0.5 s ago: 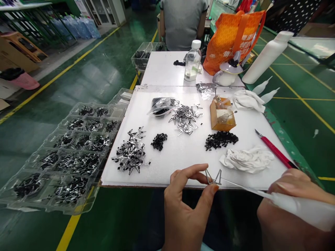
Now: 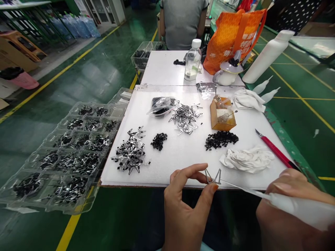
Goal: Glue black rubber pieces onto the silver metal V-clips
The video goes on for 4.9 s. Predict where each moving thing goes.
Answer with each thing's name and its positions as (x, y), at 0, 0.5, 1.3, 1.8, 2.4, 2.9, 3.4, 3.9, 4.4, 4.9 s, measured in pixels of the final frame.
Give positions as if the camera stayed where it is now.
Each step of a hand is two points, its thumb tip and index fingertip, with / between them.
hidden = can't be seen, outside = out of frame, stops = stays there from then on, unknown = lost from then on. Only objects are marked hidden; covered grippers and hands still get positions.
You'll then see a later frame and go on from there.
translucent glue bottle with thin nozzle: (304, 211) (220, 166) (173, 140) (202, 147) (234, 177) (231, 185) (234, 184) stops
silver metal V-clip: (213, 178) (211, 178) (185, 180) (175, 172) (186, 172) (192, 172) (201, 175) (207, 176) stops
small black rubber piece: hidden hidden hidden (182, 137) hidden hidden (221, 172) (213, 180) (210, 181) (208, 181)
left hand: (208, 181)/(207, 166) (207, 182)/(205, 167) (177, 181)/(178, 170) (171, 174)/(173, 171) (180, 171)/(184, 169) (188, 177)/(193, 173) (195, 179)/(199, 174) (202, 181)/(206, 178) (204, 181)/(210, 178) (206, 182)/(211, 177)

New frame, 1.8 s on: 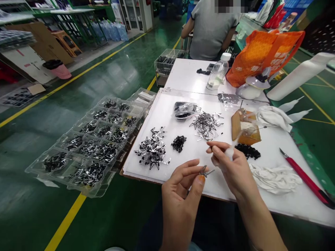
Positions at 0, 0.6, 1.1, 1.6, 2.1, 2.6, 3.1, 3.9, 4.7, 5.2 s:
translucent glue bottle with thin nozzle: (229, 154) (271, 188) (267, 195) (269, 195) (266, 200) (266, 199) (265, 198) (262, 195) (325, 146) (298, 192)
silver metal V-clip: (206, 172) (215, 175) (221, 176) (230, 181) (237, 183) (240, 184) (240, 183) (239, 184) (228, 183) (226, 179)
small black rubber piece: (208, 142) hidden hidden (254, 182) (240, 188) (238, 188) (237, 188) (237, 187) (223, 178) (221, 176)
long thin metal needle: (255, 128) (255, 128) (255, 128) (255, 128) (255, 128) (255, 128) (255, 128) (255, 128) (263, 151) (272, 175)
left hand: (202, 173)/(205, 170) (209, 172)/(213, 171) (217, 180)/(223, 176) (223, 183)/(230, 179) (229, 187)/(237, 184) (232, 187)/(243, 184) (236, 189)/(244, 184) (236, 187)/(240, 187) (224, 176)/(224, 177) (220, 176)/(222, 176)
right hand: (211, 146)/(206, 144) (258, 177)/(257, 178) (259, 180)/(255, 181) (253, 178)/(249, 178) (239, 188)/(244, 189) (236, 188)/(239, 189) (237, 186)/(240, 188) (235, 185)/(242, 187) (301, 124)/(292, 129) (307, 174)/(293, 180)

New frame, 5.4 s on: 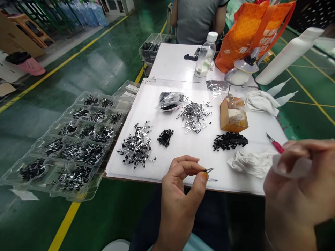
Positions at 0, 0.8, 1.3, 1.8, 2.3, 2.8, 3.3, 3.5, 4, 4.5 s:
translucent glue bottle with thin nozzle: (293, 167) (231, 152) (243, 153) (252, 184) (250, 192) (249, 192) (249, 190) (250, 190) (251, 191) (251, 192)
silver metal V-clip: (209, 175) (217, 185) (219, 182) (209, 173) (215, 172) (219, 176) (225, 176) (227, 176) stops
small black rubber piece: (205, 172) (211, 176) (211, 174) (203, 167) (206, 170) (211, 177) hidden hidden hidden hidden
small black rubber piece: hidden hidden (223, 147) (231, 158) (243, 176) (230, 180) (225, 179) (225, 179) (226, 178) (224, 176)
long thin metal needle: (249, 150) (239, 113) stops
left hand: (203, 172)/(205, 173) (217, 174)/(213, 178) (217, 171)/(213, 174) (206, 164)/(206, 155) (215, 171)/(210, 161) (213, 179)/(216, 168) (216, 180)/(228, 172) (215, 180)/(237, 172) (213, 180)/(233, 174) (209, 181)/(225, 174)
right hand: (326, 143)/(304, 148) (219, 149)/(218, 150) (226, 147)/(226, 149) (241, 166)/(235, 164) (243, 175)/(240, 177) (230, 179)/(233, 182) (223, 179)/(229, 181) (223, 178)/(227, 179) (223, 177)/(230, 179) (221, 175)/(229, 178)

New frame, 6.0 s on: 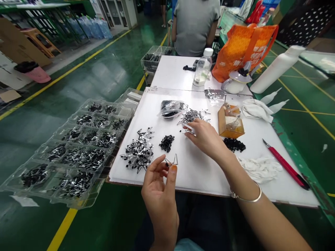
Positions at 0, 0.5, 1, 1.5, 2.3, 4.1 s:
translucent glue bottle with thin nozzle: (192, 130) (187, 131) (228, 190) (235, 191) (248, 195) (264, 130)
silver metal V-clip: (172, 163) (168, 166) (187, 166) (209, 176) (217, 180) (211, 180)
small black rubber piece: (167, 165) (163, 169) (182, 168) (202, 177) (211, 182) (203, 181)
small black rubber piece: (180, 131) (194, 143) (227, 170) (233, 179) (227, 182) (218, 185)
left hand: (174, 162)/(164, 156) (168, 167)/(161, 159) (188, 168)/(181, 159) (205, 178)/(201, 168) (209, 187)/(217, 174) (221, 184)/(205, 172)
right hand: (187, 133)/(184, 131) (178, 133)/(181, 135) (227, 164)/(220, 170) (232, 175)/(232, 177) (223, 182)/(227, 184) (240, 121)/(241, 119)

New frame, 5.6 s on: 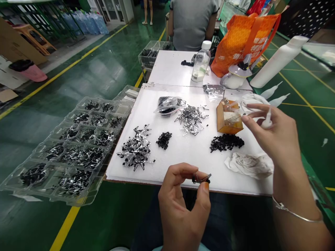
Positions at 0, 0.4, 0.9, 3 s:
translucent glue bottle with thin nozzle: (267, 123) (264, 171) (268, 172) (305, 196)
silver metal V-clip: (203, 178) (209, 179) (212, 175) hidden
small black rubber piece: (194, 181) (201, 181) (205, 175) hidden
small black rubber piece: (208, 181) (214, 181) (220, 179) hidden
left hand: (203, 182)/(198, 173) (208, 184)/(207, 171) (217, 178)/(206, 164) (186, 129)/(189, 129)
right hand: (244, 117)/(248, 111) (241, 166)/(242, 165) (242, 167)/(249, 171) (297, 183)/(289, 175)

